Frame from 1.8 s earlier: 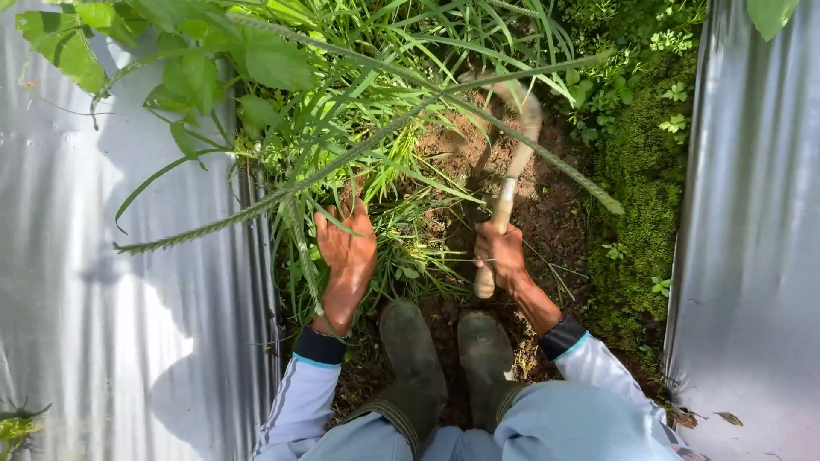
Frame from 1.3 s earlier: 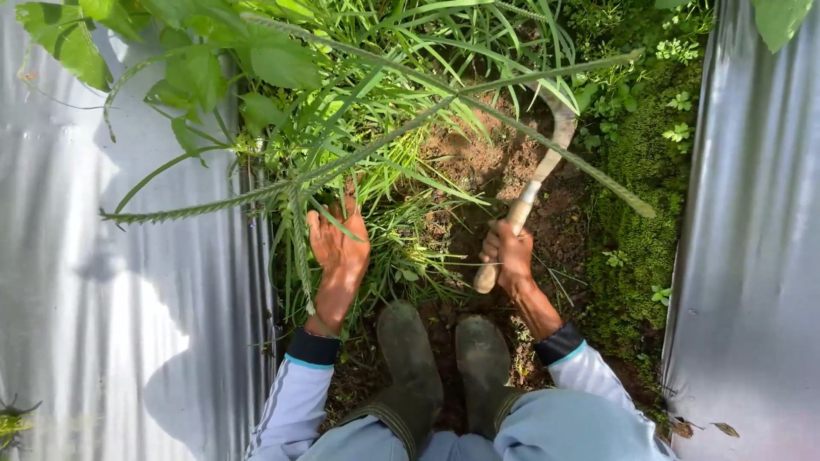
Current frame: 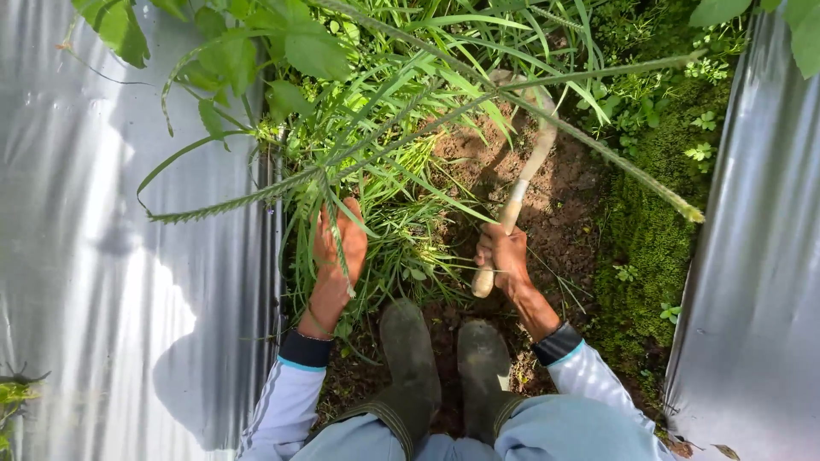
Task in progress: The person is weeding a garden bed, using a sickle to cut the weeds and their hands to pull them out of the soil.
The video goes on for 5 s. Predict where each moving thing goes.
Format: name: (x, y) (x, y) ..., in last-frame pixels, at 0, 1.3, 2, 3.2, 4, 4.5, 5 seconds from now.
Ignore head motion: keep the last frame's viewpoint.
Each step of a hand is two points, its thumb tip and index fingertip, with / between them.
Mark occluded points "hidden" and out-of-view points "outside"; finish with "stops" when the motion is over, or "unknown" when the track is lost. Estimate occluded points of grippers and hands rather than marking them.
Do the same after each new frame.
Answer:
sickle with wooden handle: (521, 186) (453, 206) (464, 190) (478, 179) (502, 151) (507, 152) (459, 179)
left hand: (342, 221)/(339, 205) (340, 227)/(330, 213) (351, 248)/(337, 231) (361, 243)/(371, 212) (367, 244)/(372, 217) (356, 241)/(367, 219) (358, 244)/(360, 220)
right hand: (482, 231)/(486, 238) (449, 248)/(455, 252) (444, 239)/(448, 242) (485, 199)/(471, 228) (503, 177)/(482, 207) (498, 177)/(478, 207) (473, 198)/(468, 232)

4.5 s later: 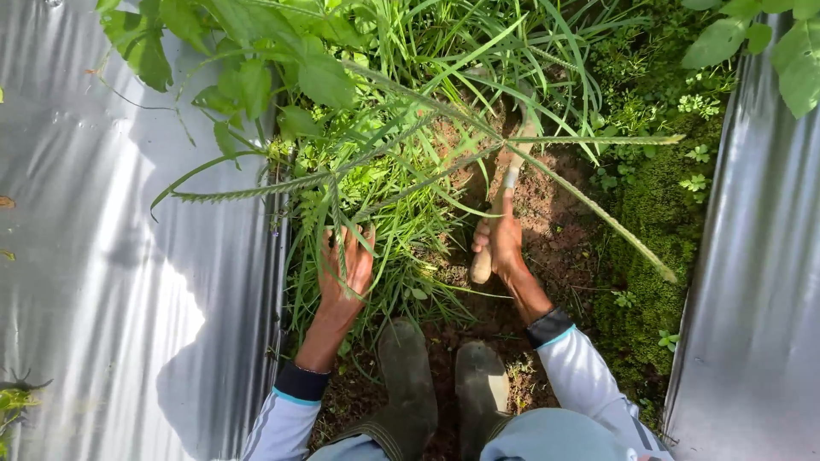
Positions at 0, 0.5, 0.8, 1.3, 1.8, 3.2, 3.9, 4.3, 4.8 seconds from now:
sickle with wooden handle: (511, 175) (463, 199) (475, 185) (456, 192) (483, 167) (459, 192) (465, 177) (491, 186) (468, 224)
left hand: (360, 255)/(372, 235) (362, 259)/(365, 235) (362, 250)/(363, 239) (361, 257)/(357, 243) (349, 259)/(359, 249) (347, 266)/(350, 247) (351, 257)/(357, 239) (345, 265)/(357, 248) (336, 266)/(347, 255)
right hand: (501, 199)/(481, 228) (477, 218)/(470, 252) (484, 204)/(470, 235) (470, 201)/(459, 231) (473, 196)/(458, 207) (463, 205)/(456, 238) (467, 196)/(461, 231) (482, 219)/(469, 249) (487, 260)/(480, 281)

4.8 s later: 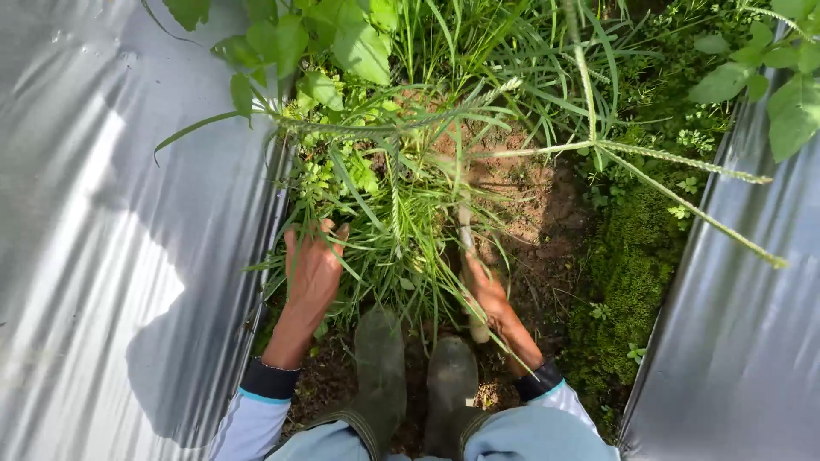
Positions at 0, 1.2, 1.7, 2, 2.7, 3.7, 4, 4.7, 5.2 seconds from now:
sickle with wooden handle: (464, 224) (473, 257) (507, 234) (484, 254) (448, 275) (451, 242) (455, 240) (453, 248) (454, 250)
bunch of long grass weeds: (397, 224) (372, 260) (351, 300) (358, 331) (342, 347) (362, 352) stops
small broadleaf weed: hidden hidden (309, 275) (309, 275) (309, 275) (309, 275) (354, 268) (329, 285) (340, 321)
left hand: (334, 246)/(346, 236) (410, 255)/(384, 206) (378, 285)/(393, 255) (380, 307)/(389, 278) (376, 335)/(381, 288) (325, 281)/(296, 262) (346, 254)/(345, 239) (297, 264)/(297, 255) (328, 288)/(331, 284)
right hand: (478, 261)/(467, 281) (478, 287)/(473, 315) (515, 323)/(506, 330) (559, 395)/(557, 402) (458, 318)/(465, 326) (449, 294)/(451, 300) (449, 293)/(451, 289) (444, 298)/(449, 305) (446, 300)/(448, 306)

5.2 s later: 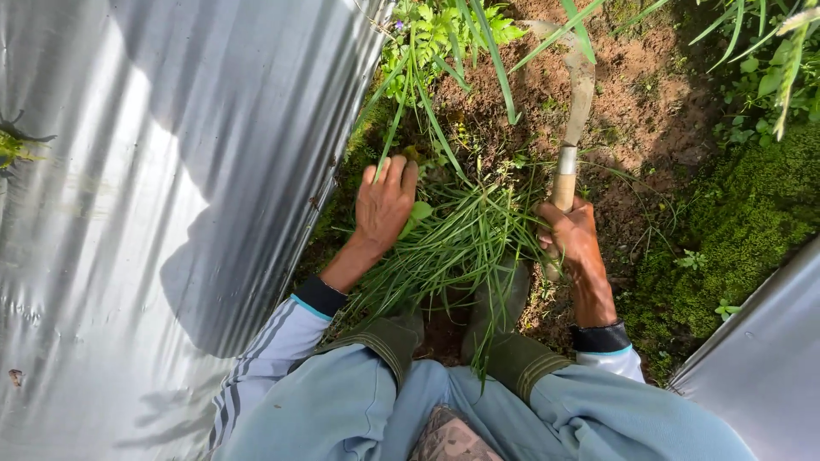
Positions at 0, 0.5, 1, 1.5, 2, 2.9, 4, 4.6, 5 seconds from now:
sickle with wooden handle: (568, 152) (571, 153) (562, 154) (575, 150) (608, 132) (537, 121) (502, 131) (497, 146) (506, 159)
small broadleaf weed: (415, 211) (434, 224) (440, 200) hidden hidden hidden hidden hidden hidden
leafy weed with long thin stalk: hidden hidden hidden hidden (427, 18) outside (427, 52) (436, 68) (450, 116)
left hand: (405, 172)/(411, 168) (414, 189)/(414, 198) (421, 167)/(424, 169) (423, 141)/(444, 116) (447, 188)/(452, 185) (419, 39)/outside (418, 116)/(408, 123) (419, 127)/(409, 138) (453, 167)/(443, 178)
right hand: (540, 210)/(541, 217) (542, 210)/(540, 214) (535, 210)/(535, 216) (546, 204)/(547, 214) (567, 193)/(570, 195) (522, 185)/(526, 207) (516, 161)/(498, 190) (506, 171)/(489, 200) (503, 188)/(489, 219)

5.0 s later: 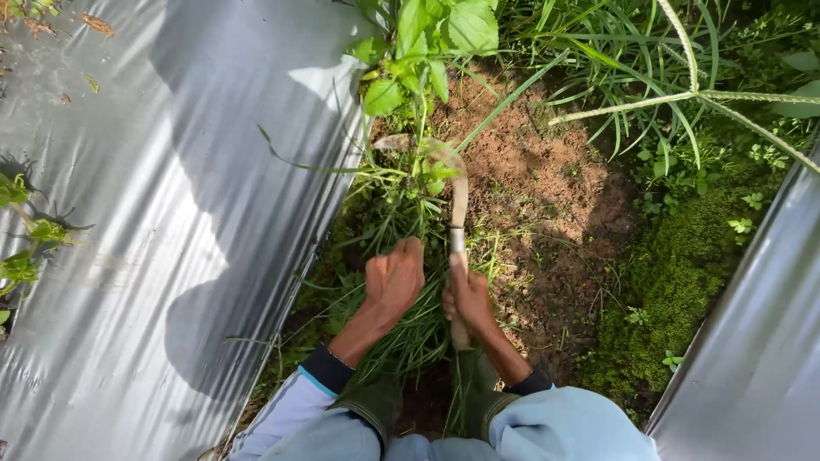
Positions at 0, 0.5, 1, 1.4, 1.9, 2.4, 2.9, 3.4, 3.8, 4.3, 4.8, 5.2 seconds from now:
sickle with wooden handle: (457, 230) (530, 229) (533, 255) (491, 239) (473, 267) (541, 218) (553, 221) (515, 201) (497, 179) (479, 208) (532, 198) (530, 198)
bunch of long grass weeds: (407, 320) (415, 308) (417, 300) stops
leafy weed with long thin stalk: (407, 199) (418, 230) (448, 244) (448, 244) hidden hidden hidden hidden hidden hidden hidden hidden
left hand: (413, 239)/(405, 248) (423, 277)/(423, 275) (428, 213)/(452, 191) (420, 253)/(417, 236) (445, 235)/(453, 197) (392, 215)/(386, 203) (394, 206)/(396, 213) (409, 157)/(412, 150) (394, 184)/(391, 192) (390, 201)/(403, 201) (429, 144)/(421, 116) (420, 172)/(414, 180)
right hand: (456, 255)/(449, 283) (512, 249)/(500, 278) (529, 280)/(521, 310) (488, 266)/(496, 299) (482, 306)/(497, 328) (528, 249)/(529, 281) (534, 249)/(534, 277) (501, 232)/(505, 261) (485, 214)/(492, 240) (483, 251)/(485, 253) (511, 233)/(511, 241) (510, 231)/(511, 247)

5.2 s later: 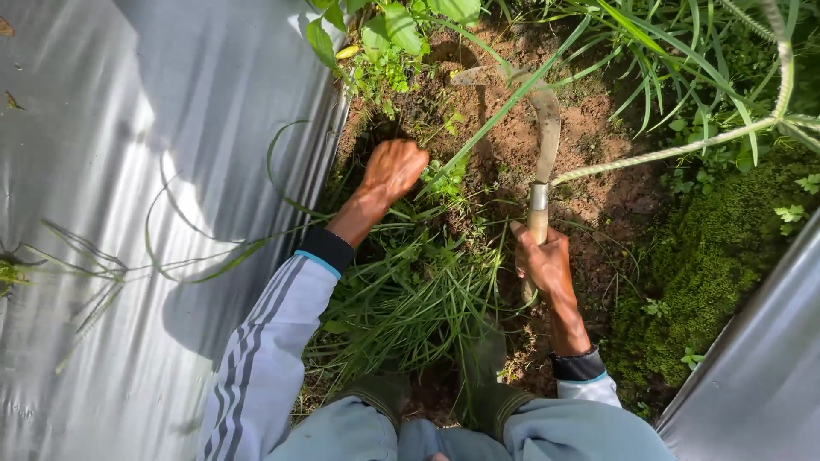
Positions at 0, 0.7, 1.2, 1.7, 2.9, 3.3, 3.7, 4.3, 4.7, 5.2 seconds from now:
sickle with wooden handle: (539, 187) (528, 188) (538, 190) (538, 193) (517, 185) (508, 180) (490, 223) (538, 196) (542, 195) (487, 236)
bunch of long grass weeds: (413, 295) (413, 295) (413, 295) (413, 295) (413, 295) (413, 295) (413, 295) (413, 295) (413, 295) (430, 302)
left hand: (417, 154)/(410, 164) (385, 126)/(381, 124) (379, 110)/(376, 104) (406, 154)/(404, 160) (401, 232)/(393, 220) (372, 191)/(374, 182) (378, 207)/(380, 213) (369, 163)/(376, 172) (350, 158)/(353, 171) (423, 259)/(399, 216)
right hand: (515, 226)/(517, 241) (504, 226)/(510, 245) (513, 231)/(516, 245) (512, 231)/(518, 247) (501, 239)/(504, 243) (503, 238)/(507, 238) (505, 261)/(507, 266) (522, 246)/(521, 252) (521, 247)/(524, 253) (506, 278)/(508, 279)

